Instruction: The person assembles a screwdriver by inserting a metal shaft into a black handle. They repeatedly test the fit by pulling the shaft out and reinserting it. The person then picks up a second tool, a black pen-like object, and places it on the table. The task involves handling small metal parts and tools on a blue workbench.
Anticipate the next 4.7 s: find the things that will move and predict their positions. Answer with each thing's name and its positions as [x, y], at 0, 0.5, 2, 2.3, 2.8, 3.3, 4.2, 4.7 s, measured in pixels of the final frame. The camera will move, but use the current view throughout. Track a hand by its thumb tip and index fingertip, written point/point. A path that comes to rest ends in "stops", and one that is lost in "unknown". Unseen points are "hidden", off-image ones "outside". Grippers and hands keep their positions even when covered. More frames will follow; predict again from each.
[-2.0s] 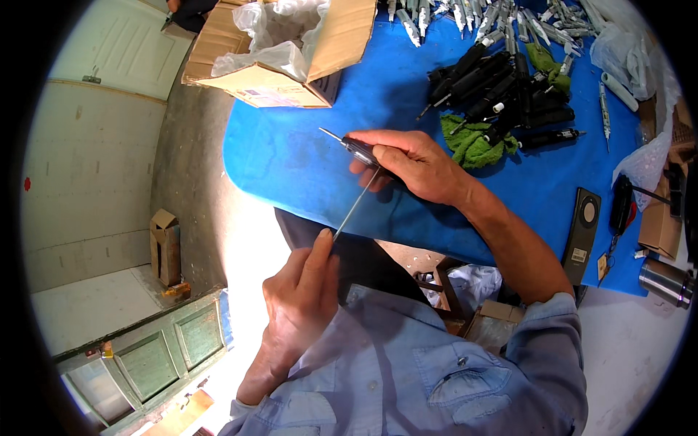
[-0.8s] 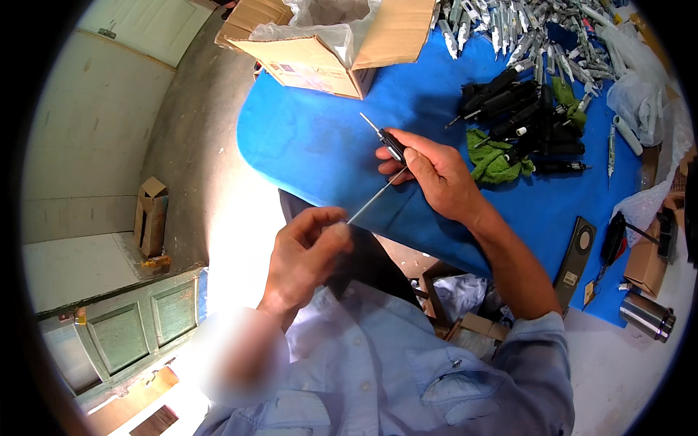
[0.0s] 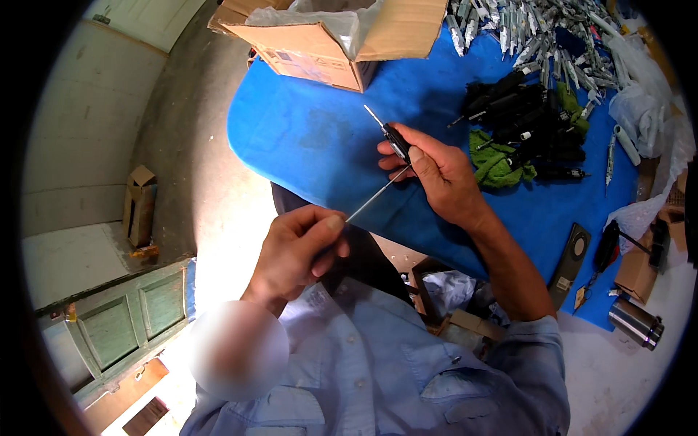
left hand: [335, 219]/[345, 222] [348, 241]/[336, 216] [336, 221]/[344, 217] [341, 243]/[339, 219] [330, 221]/[343, 218] [338, 238]/[335, 218] [341, 239]/[338, 220] [336, 234]/[340, 224]

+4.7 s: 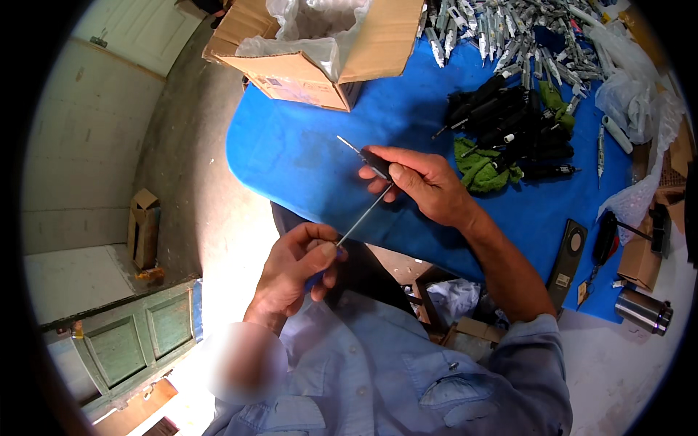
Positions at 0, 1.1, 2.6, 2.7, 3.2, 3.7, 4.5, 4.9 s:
left hand: [332, 247]/[335, 238] [337, 256]/[333, 239] [344, 252]/[341, 238] [343, 261]/[340, 244] [334, 240]/[348, 239] [352, 261]/[346, 239] [334, 264]/[338, 240] [334, 261]/[331, 236]
right hand: [393, 168]/[369, 152] [396, 164]/[372, 148] [396, 164]/[372, 148] [396, 165]/[372, 149] [396, 167]/[370, 152] [394, 187]/[371, 150] [401, 158]/[374, 142] [399, 160]/[374, 141]

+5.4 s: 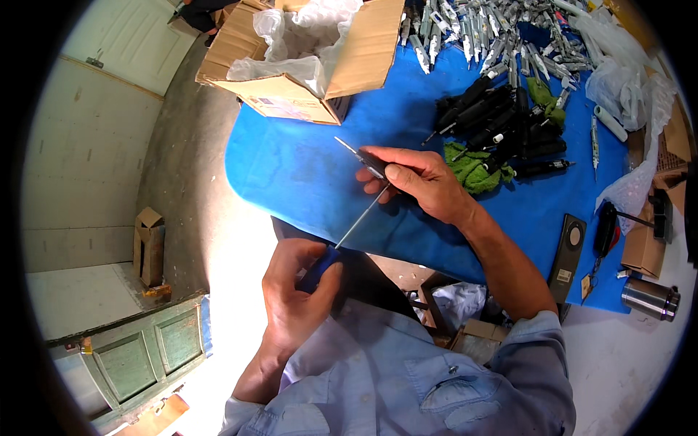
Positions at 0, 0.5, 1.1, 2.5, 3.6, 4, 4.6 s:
left hand: [330, 267]/[319, 246] [314, 248]/[326, 245] [324, 255]/[330, 247] [328, 258]/[325, 240] [327, 246]/[332, 241] [331, 259]/[328, 246] [335, 255]/[332, 243]

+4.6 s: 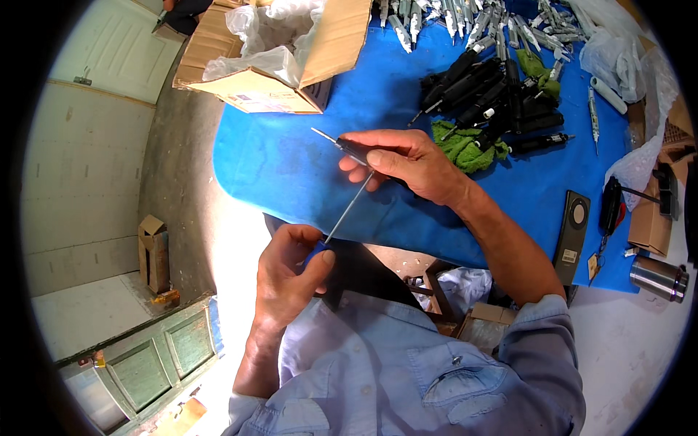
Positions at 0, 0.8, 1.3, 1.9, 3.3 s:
blue-handled screwdriver: [330, 235] [333, 235] [332, 238] [330, 192] [315, 177]
black pen-like tool with metal tip: [360, 153] [360, 151] [361, 150] [369, 148] [377, 155]
left hand: [325, 248]/[323, 236] [315, 231]/[335, 240] [315, 228]/[338, 244] [349, 206]/[340, 197] [324, 185]/[320, 183]

